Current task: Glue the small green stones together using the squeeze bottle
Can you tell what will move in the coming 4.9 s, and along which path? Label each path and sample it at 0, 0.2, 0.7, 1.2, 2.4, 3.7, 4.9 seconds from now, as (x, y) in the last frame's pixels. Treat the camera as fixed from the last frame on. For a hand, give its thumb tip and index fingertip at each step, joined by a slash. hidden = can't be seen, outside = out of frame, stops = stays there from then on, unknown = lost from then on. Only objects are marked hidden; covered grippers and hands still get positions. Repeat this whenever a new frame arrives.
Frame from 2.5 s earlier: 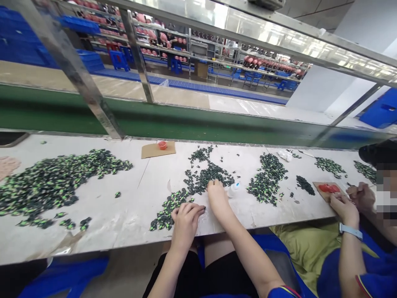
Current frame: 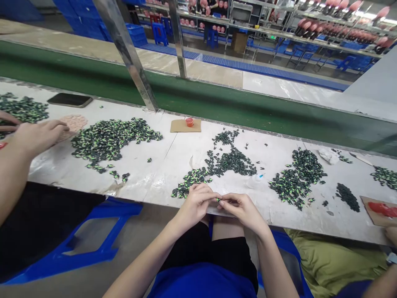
clear squeeze bottle with blue tip: (257, 178) (257, 178) (257, 178) (257, 178) (246, 188) (242, 189) (247, 185)
left hand: (212, 195)/(222, 200) (214, 196)/(225, 201) (216, 206)/(224, 207) (210, 182)/(219, 184) (215, 187)/(219, 185) stops
right hand: (219, 202)/(216, 203) (221, 205)/(223, 209) (219, 210)/(224, 215) (283, 196)/(286, 194) (245, 183)/(244, 191) (239, 184)/(239, 194) (241, 186)/(247, 187)

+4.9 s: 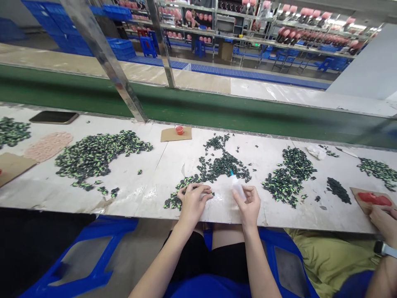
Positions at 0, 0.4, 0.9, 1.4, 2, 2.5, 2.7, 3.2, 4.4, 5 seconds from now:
clear squeeze bottle with blue tip: (238, 188) (230, 184) stops
small green and black stone: (213, 194) (213, 195) (213, 198) (222, 200) (221, 200) (221, 206) (221, 206) (222, 210) hidden hidden
small dark green stone: hidden hidden hidden (239, 196) (223, 200) (223, 205) (224, 205) (224, 209) hidden hidden
left hand: (209, 193)/(212, 192) (209, 193)/(214, 196) (209, 198)/(213, 200) (217, 200)/(223, 199) (218, 203)/(221, 200) (219, 206)/(223, 205) (219, 208)/(225, 206) (220, 210)/(224, 210) (193, 183)/(195, 178) (197, 168)/(204, 168)
right hand: (233, 189)/(240, 190) (239, 184)/(242, 172) (254, 171)/(251, 171) (243, 195)/(240, 195) (225, 201)/(223, 201) (224, 208)/(224, 205) (224, 209)/(222, 205) (223, 212)/(223, 198) (279, 186)/(281, 186) (223, 189)/(228, 182)

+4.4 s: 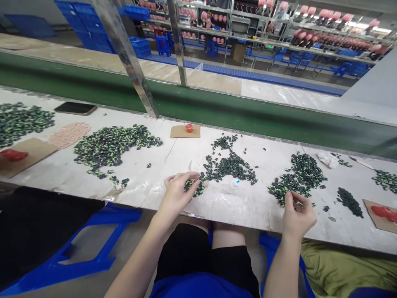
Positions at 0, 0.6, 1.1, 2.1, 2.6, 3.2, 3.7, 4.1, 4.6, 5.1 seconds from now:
clear squeeze bottle with blue tip: (235, 185) (237, 188) (250, 195) (242, 195) (242, 196) (242, 197) (259, 197) (237, 192) (235, 189) (235, 189)
small green and black stone: hidden hidden (223, 195) (222, 199) (221, 199) (222, 199) (221, 199) (220, 203) (220, 204) (225, 202)
small dark green stone: hidden hidden hidden hidden hidden hidden hidden hidden (256, 180) (241, 204)
left hand: (200, 182)/(201, 177) (204, 167)/(210, 168) (221, 192)/(224, 194) (217, 198)/(221, 200) (216, 197)/(221, 200) (216, 197)/(221, 199) (216, 198)/(221, 200) (215, 204)/(221, 202) (215, 202)/(220, 205) (219, 201)/(224, 201)
right hand: (287, 192)/(288, 193) (228, 190)/(233, 184) (245, 198)/(246, 194) (242, 190)/(240, 197) (242, 190)/(241, 197) (242, 191)/(241, 199) (260, 194)/(254, 196) (229, 196)/(241, 191) (257, 178)/(255, 180) (242, 205)/(242, 199)

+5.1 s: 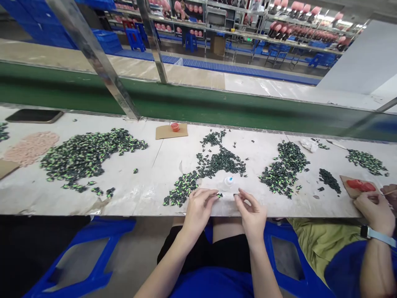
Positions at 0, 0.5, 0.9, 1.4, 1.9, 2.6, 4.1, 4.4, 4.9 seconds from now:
clear squeeze bottle with blue tip: (229, 181) (229, 181) (229, 181) (229, 181) (229, 181) (229, 181) (239, 192) (238, 190) (237, 189)
small green and black stone: (220, 195) (220, 199) (220, 201) (220, 203) (221, 206) hidden hidden hidden hidden
small dark green stone: (235, 195) (222, 198) (222, 199) (222, 201) (223, 205) hidden hidden hidden hidden
left hand: (214, 195)/(219, 194) (216, 199)/(223, 199) (220, 203)/(223, 202) (218, 204)/(222, 203) (219, 207)/(218, 198) (189, 174)/(195, 172) (213, 192)/(213, 184) stops
right hand: (236, 195)/(236, 190) (223, 201)/(221, 199) (223, 203)/(222, 201) (223, 206)/(222, 203) (222, 208)/(231, 194) (262, 185)/(272, 178) (236, 187)/(236, 192) stops

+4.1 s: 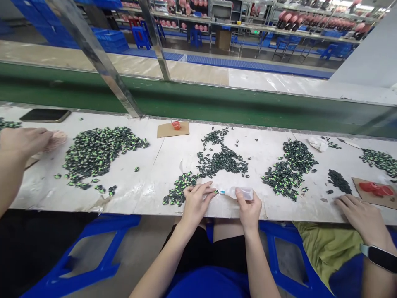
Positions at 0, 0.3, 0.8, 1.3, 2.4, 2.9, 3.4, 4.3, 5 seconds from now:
clear squeeze bottle with blue tip: (239, 194) (238, 192) (237, 191) (237, 190) (228, 183) stops
small green and black stone: (216, 191) (216, 191) (217, 192) (217, 192) (215, 194) (215, 194) (216, 197) (221, 200) (222, 204)
small dark green stone: hidden hidden hidden hidden hidden hidden (247, 191) (224, 198) (224, 203)
left hand: (213, 192)/(214, 185) (213, 193)/(213, 185) (213, 193)/(213, 187) (213, 193)/(214, 190) (212, 192)/(214, 190) (211, 196)/(215, 194) (212, 200)/(213, 196) (215, 199)/(223, 198) (219, 205)/(225, 201)
right hand: (237, 189)/(237, 193) (236, 188)/(236, 193) (235, 187)/(236, 193) (236, 186)/(236, 192) (220, 188)/(231, 179) (249, 177)/(248, 176) (246, 192)/(245, 186) (225, 203)/(223, 200) (224, 206)/(227, 195)

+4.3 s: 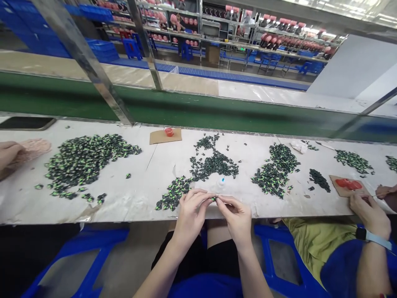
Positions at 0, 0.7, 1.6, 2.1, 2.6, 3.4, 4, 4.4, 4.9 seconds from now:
clear squeeze bottle with blue tip: (221, 183) (221, 183) (221, 183) (221, 182) (242, 189) (231, 190) stops
left hand: (208, 198)/(216, 197) (212, 204)/(218, 200) (190, 183)/(193, 179) (185, 178)/(191, 184) (208, 194)/(211, 196) (209, 197)/(212, 194) stops
right hand: (217, 201)/(215, 199) (217, 205)/(219, 194) (261, 186)/(261, 184) (216, 190)/(220, 180) (239, 191)/(241, 189) (231, 186)/(231, 193) stops

